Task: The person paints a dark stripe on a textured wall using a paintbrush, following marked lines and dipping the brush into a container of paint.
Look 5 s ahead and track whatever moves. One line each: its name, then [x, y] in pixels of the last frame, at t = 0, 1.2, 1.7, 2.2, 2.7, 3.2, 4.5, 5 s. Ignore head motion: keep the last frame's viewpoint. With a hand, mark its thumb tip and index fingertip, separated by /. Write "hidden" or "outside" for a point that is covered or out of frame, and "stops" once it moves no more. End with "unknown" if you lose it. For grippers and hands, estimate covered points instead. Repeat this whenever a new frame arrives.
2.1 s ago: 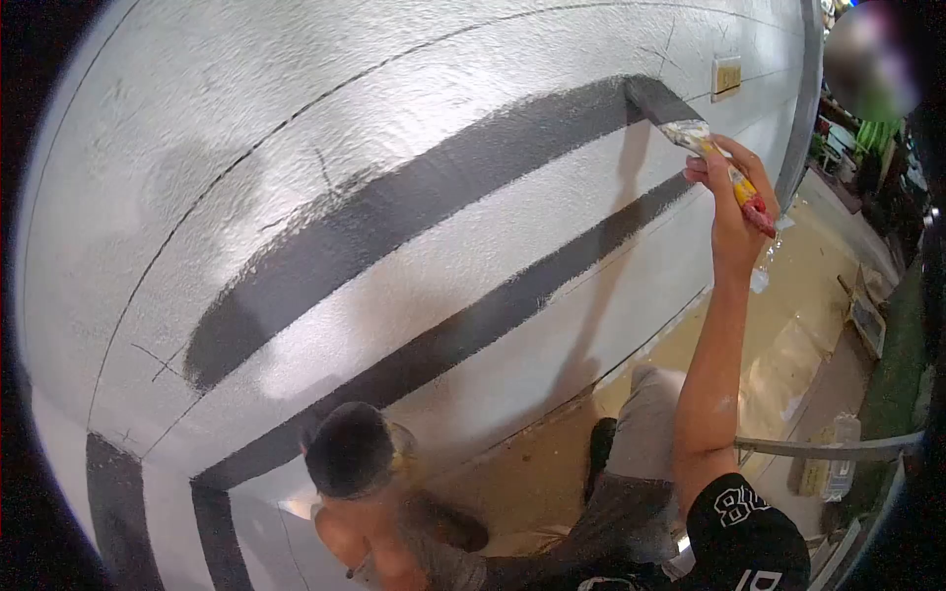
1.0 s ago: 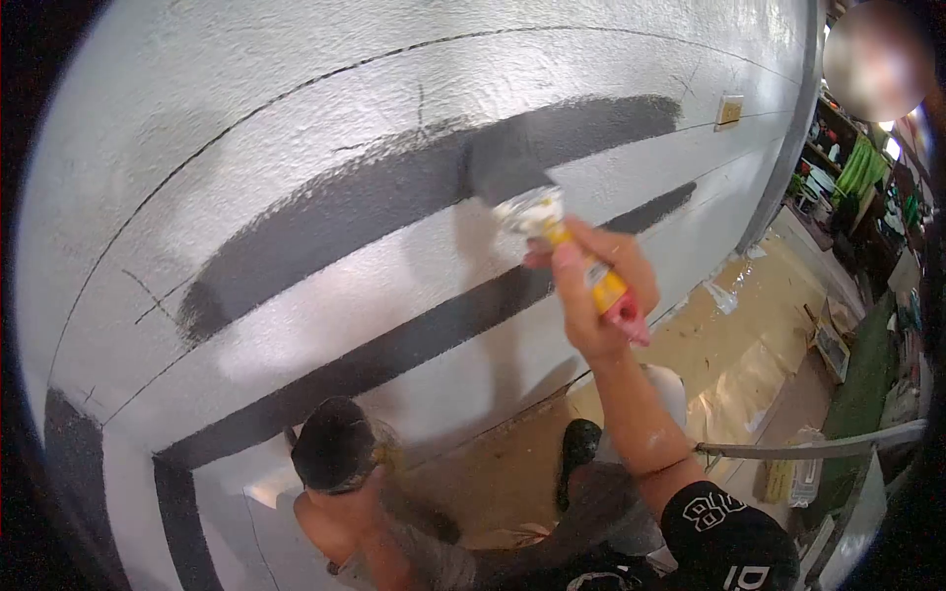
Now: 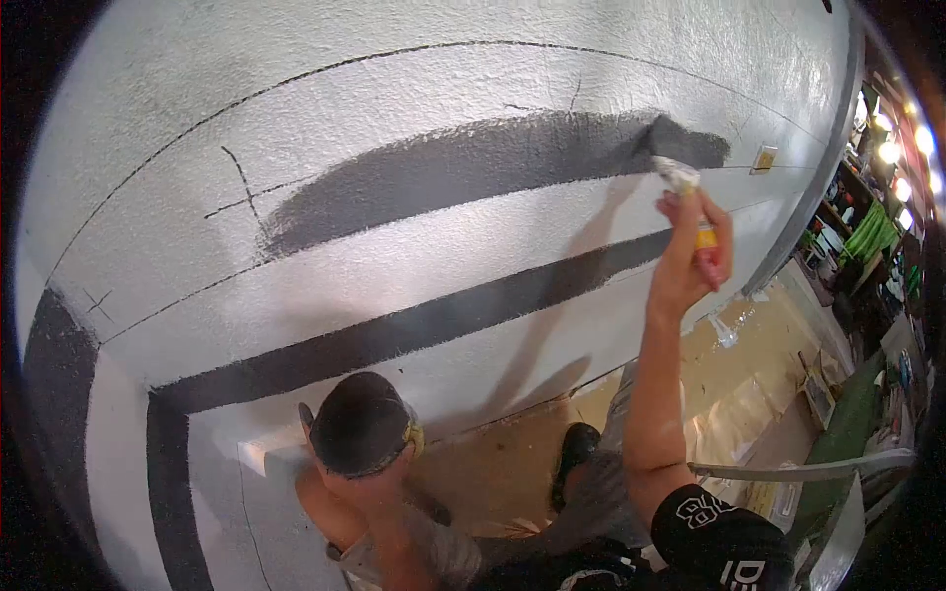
yellow and red handled paintbrush: [684, 186] [644, 180] [642, 201] [654, 183] [632, 193] [629, 205] [554, 207] [550, 211]
left hand: [408, 444]/[314, 420] [411, 446]/[315, 428] [406, 447]/[316, 426] [407, 445]/[319, 425] [399, 443]/[333, 427] [397, 442]/[336, 428] [399, 446]/[327, 433] [392, 448]/[325, 435]
right hand: [694, 202]/[693, 192] [656, 204]/[656, 175] [640, 230]/[641, 201] [665, 198]/[665, 179] [635, 215]/[635, 198] [644, 213]/[639, 199] [564, 231]/[573, 215] [548, 237]/[561, 216]

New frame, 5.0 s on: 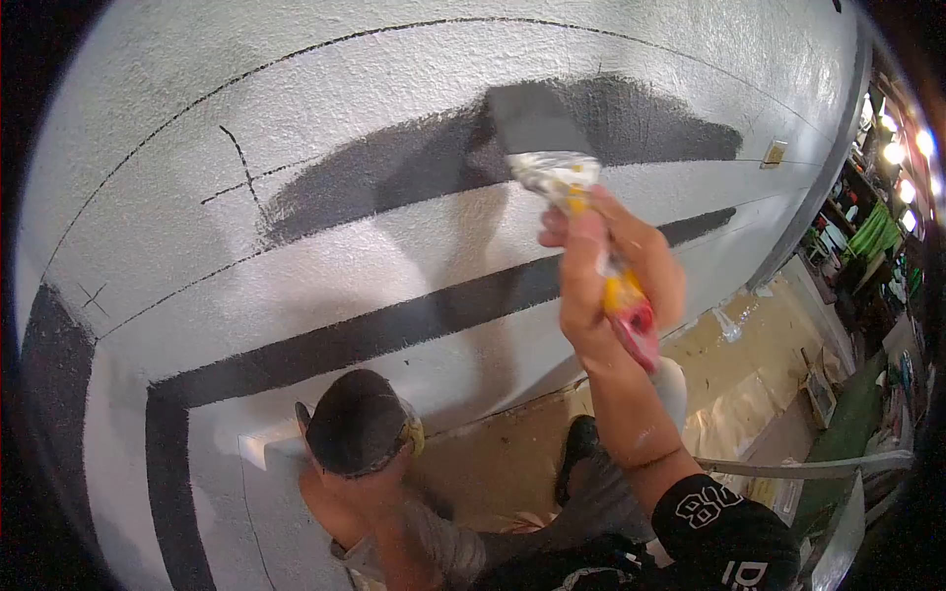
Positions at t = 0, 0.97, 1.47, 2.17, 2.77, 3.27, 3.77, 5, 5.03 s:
yellow and red handled paintbrush: [572, 197] [522, 195] [474, 220] [493, 220] [413, 252] [355, 261] [316, 279] [647, 182] [667, 181]
small can of dark paint: [362, 424] [355, 427] [350, 434] [344, 438] [338, 440] [332, 445] [327, 445] [342, 439] [342, 438]
left hand: [398, 442]/[329, 429] [404, 448]/[314, 427] [396, 448]/[323, 437] [390, 451]/[320, 440] [381, 462]/[318, 445] [375, 462]/[312, 451] [379, 468]/[284, 443] [369, 462]/[314, 452] [369, 463]/[314, 451]
right hand: [569, 224]/[583, 202] [536, 217]/[545, 195] [471, 254]/[488, 216] [501, 241]/[509, 212] [414, 265]/[418, 242] [378, 281]/[376, 260] [331, 303]/[315, 279] [647, 203]/[657, 183] [668, 197]/[677, 181]

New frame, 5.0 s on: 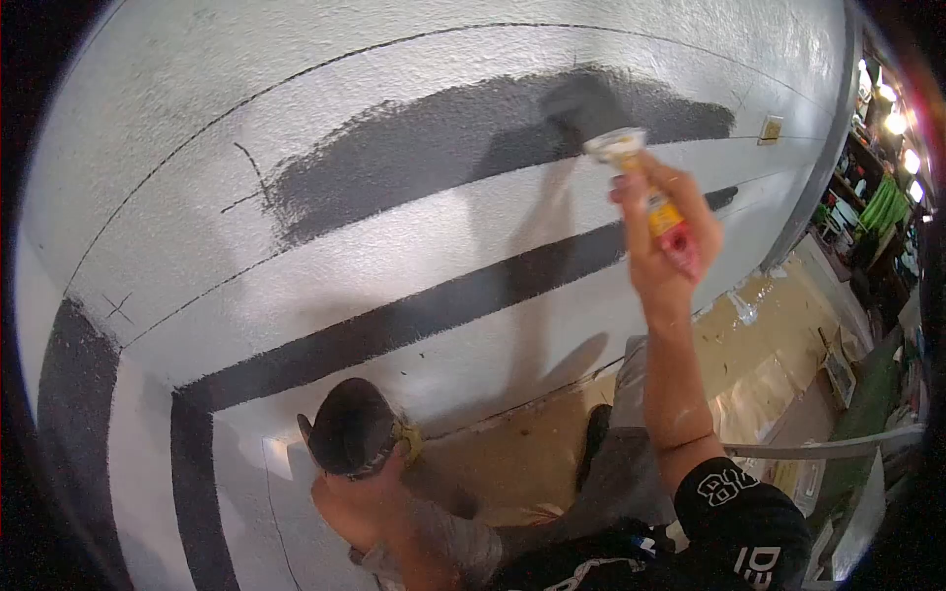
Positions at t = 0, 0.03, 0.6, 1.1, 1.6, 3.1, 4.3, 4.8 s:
yellow and red handled paintbrush: [627, 161] [648, 159] [532, 190] [734, 173] [503, 392] [480, 402] [186, 230] [257, 289]
small can of dark paint: [359, 430] [360, 429] [372, 415] [372, 415] [417, 413] [412, 449] [249, 421] [236, 447]
left hand: [386, 452]/[333, 444] [386, 452]/[333, 443] [411, 434]/[349, 428] [395, 430]/[332, 425] [462, 433]/[374, 393] [464, 469]/[349, 441] [293, 439]/[204, 403] [273, 457]/[203, 445]
right hand: [629, 182]/[637, 162] [650, 174]/[658, 158] [547, 232]/[551, 201] [740, 184]/[737, 174] [535, 381]/[533, 379] [493, 382]/[487, 388] [158, 221]/[168, 194] [265, 326]/[279, 281]

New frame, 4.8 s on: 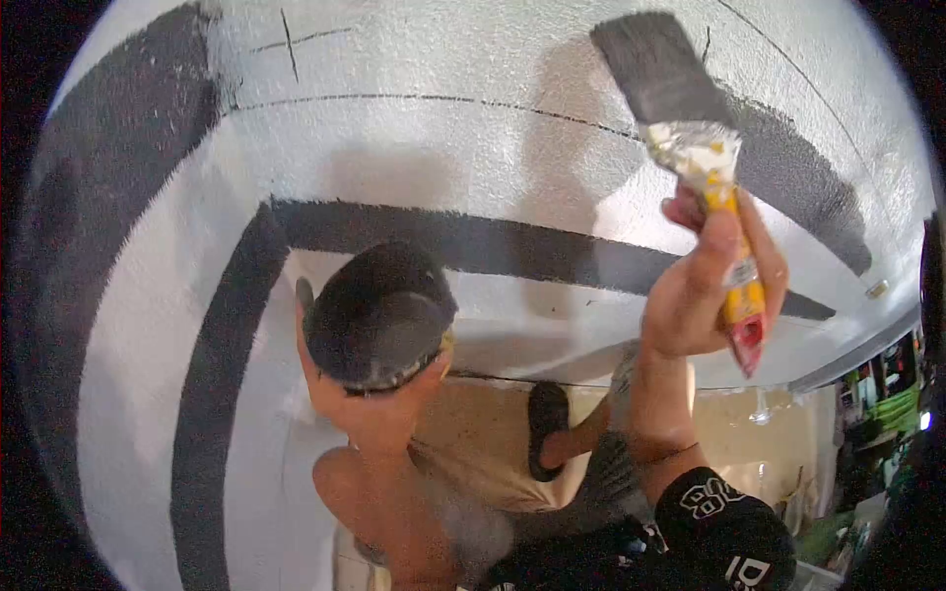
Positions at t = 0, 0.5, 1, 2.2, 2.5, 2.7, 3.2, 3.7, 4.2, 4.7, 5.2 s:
yellow and red handled paintbrush: [709, 174] [665, 246] [582, 232] [567, 223] [676, 247] [695, 250] [674, 241] [566, 215] [675, 242] [697, 244] [524, 212]
small can of dark paint: [380, 319] [347, 341] [349, 321] [356, 327] [355, 326] [357, 327] stops
left hand: [449, 355]/[307, 292] [401, 374]/[278, 334] [393, 350]/[289, 310] [400, 355]/[299, 309] [398, 355]/[300, 307] [398, 359]/[296, 313] [403, 360]/[298, 311] [410, 352]/[303, 302] stops
right hand: [724, 223]/[740, 192] [657, 273]/[672, 255] [558, 257]/[601, 230] [551, 243]/[595, 220] [650, 258]/[684, 252] [674, 254]/[703, 251] [640, 265]/[651, 246] [560, 241]/[596, 211] [655, 257]/[678, 247] [675, 253]/[675, 257] [520, 224]/[542, 220]

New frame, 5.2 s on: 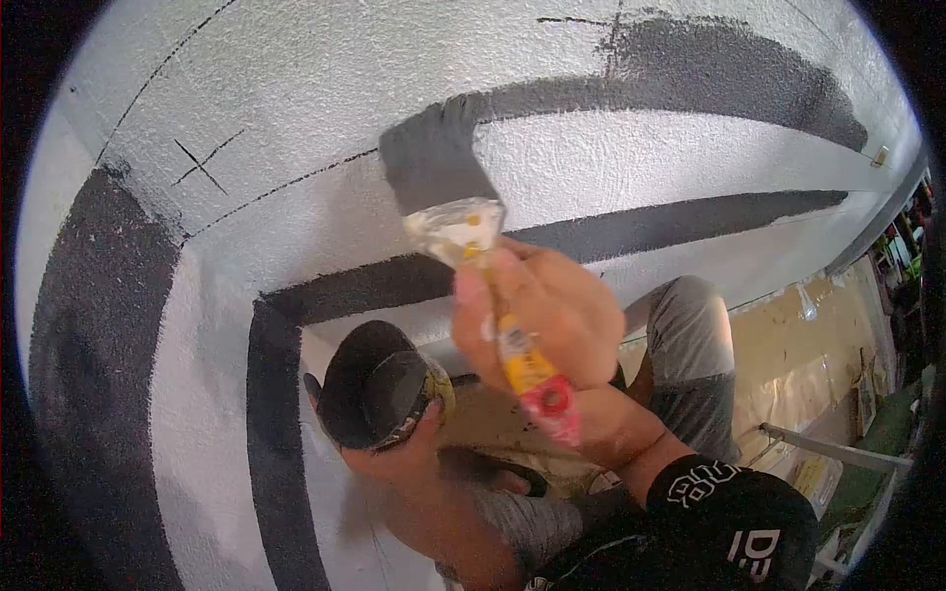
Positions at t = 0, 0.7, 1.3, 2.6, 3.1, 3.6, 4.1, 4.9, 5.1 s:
yellow and red handled paintbrush: [473, 256] [511, 233] [637, 183] [654, 170] [609, 180] [630, 160] [644, 147] [656, 167] [665, 163]
right hand: [475, 268]/[495, 258] [508, 243]/[535, 223] [649, 209]/[674, 193] [647, 193]/[665, 191] [600, 197]/[635, 185] [627, 188]/[654, 176] [641, 172]/[661, 163] [634, 188]/[660, 187] [658, 180]/[683, 176]

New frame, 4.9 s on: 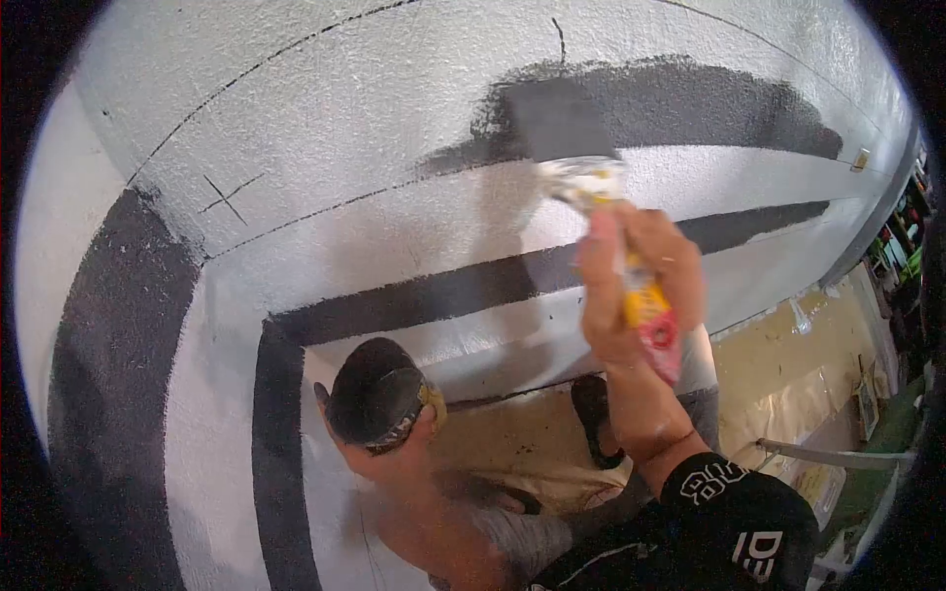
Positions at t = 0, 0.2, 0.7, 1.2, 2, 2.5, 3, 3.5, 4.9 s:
yellow and red handled paintbrush: [596, 199] [607, 195] [630, 204] [579, 198] [599, 210] [541, 188] [511, 216] [571, 240] [409, 380]
small can of dark paint: [381, 394] [380, 395] [377, 399] [377, 398] [376, 397] [374, 396] [376, 399] [379, 399] [424, 407]
left hand: [424, 409]/[325, 395] [422, 410]/[325, 394] [418, 412]/[319, 401] [420, 409]/[322, 397] [418, 412]/[322, 400] [415, 411]/[322, 399] [417, 413]/[324, 400] [422, 408]/[322, 398] [454, 429]/[364, 398]
right hand: [579, 219]/[598, 215] [604, 210]/[622, 204] [616, 206]/[627, 208] [550, 211]/[567, 206] [593, 219]/[614, 217] [533, 213]/[549, 195] [507, 228]/[524, 221] [570, 269]/[602, 258] [415, 392]/[400, 382]

